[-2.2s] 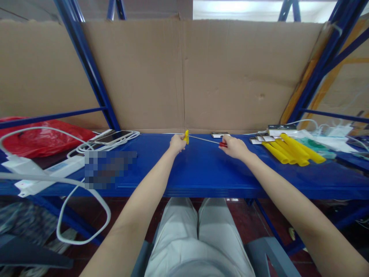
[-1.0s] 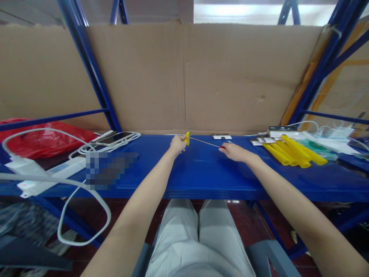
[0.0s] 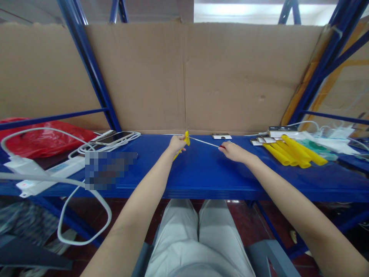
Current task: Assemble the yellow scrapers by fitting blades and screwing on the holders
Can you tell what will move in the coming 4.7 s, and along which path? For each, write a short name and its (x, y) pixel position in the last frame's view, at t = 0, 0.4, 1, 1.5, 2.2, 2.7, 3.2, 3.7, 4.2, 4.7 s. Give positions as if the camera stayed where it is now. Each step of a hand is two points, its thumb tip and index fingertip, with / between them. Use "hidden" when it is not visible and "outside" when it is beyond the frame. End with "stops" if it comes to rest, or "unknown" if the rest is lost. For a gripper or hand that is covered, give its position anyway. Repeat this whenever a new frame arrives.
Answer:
yellow scraper with blade: (186, 139) (186, 140) (187, 140) (191, 140) (192, 144) stops
left hand: (187, 142)/(186, 136) (188, 142)/(187, 136) (188, 143)/(188, 136) (190, 143)/(193, 136) (193, 144)/(198, 137) (195, 145)/(199, 137) (194, 145)/(198, 138) (192, 144)/(198, 138) (193, 144)/(198, 136) (191, 143)/(198, 135)
right hand: (219, 148)/(221, 150) (224, 147)/(222, 141) (222, 156)/(223, 153) (200, 140)/(198, 139) (197, 137)/(197, 137) (198, 138)/(196, 138) (199, 140)/(196, 140) (203, 137)/(202, 140) (202, 136)/(202, 138) (201, 135)/(200, 137)

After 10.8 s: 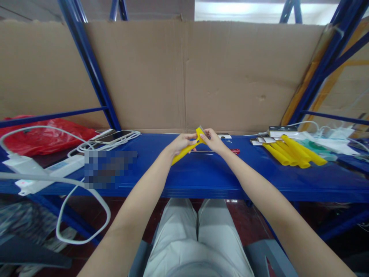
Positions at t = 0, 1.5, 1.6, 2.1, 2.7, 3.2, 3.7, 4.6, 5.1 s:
yellow scraper with blade: (193, 146) (183, 144) stops
red-handled screwdriver: (216, 152) (215, 151) (215, 151) (216, 150) (218, 144) stops
left hand: (197, 143)/(202, 135) (184, 142)/(187, 137) stops
right hand: (198, 134)/(200, 133) (222, 154)/(224, 153) (223, 153)/(223, 153) (222, 152)/(224, 152) (223, 147)/(224, 149) stops

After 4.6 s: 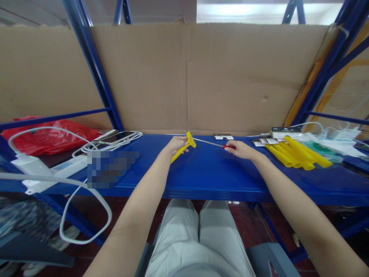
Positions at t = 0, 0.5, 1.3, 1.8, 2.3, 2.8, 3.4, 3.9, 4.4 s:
right hand: (224, 148)/(227, 150) (225, 148)/(227, 150) (224, 148)/(227, 151) (222, 147)/(226, 153) (219, 153)/(225, 153) (218, 152)/(224, 155) (215, 155)/(223, 157) (216, 155)/(224, 158) (217, 151)/(221, 150)

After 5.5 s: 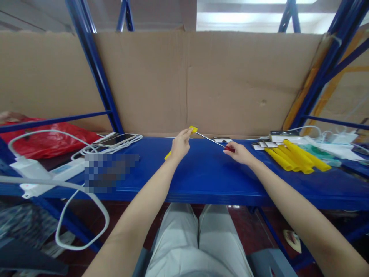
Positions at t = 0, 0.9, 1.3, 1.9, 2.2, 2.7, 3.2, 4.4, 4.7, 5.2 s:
yellow scraper with blade: (190, 132) (198, 134) (197, 135) (187, 141) stops
red-handled screwdriver: (222, 145) (227, 147) (225, 147) (220, 148) (219, 151) stops
left hand: (187, 138)/(194, 129) (194, 140)/(202, 134) (192, 139)/(198, 132) (189, 141)/(189, 134) (189, 141)/(188, 135) (188, 143)/(187, 139) stops
right hand: (223, 150)/(227, 151) (228, 151)/(233, 148) (226, 150)/(230, 149) (222, 152)/(225, 150) (220, 154)/(225, 157) (218, 155)/(223, 158) (219, 155)/(224, 157) (220, 154)/(222, 154) stops

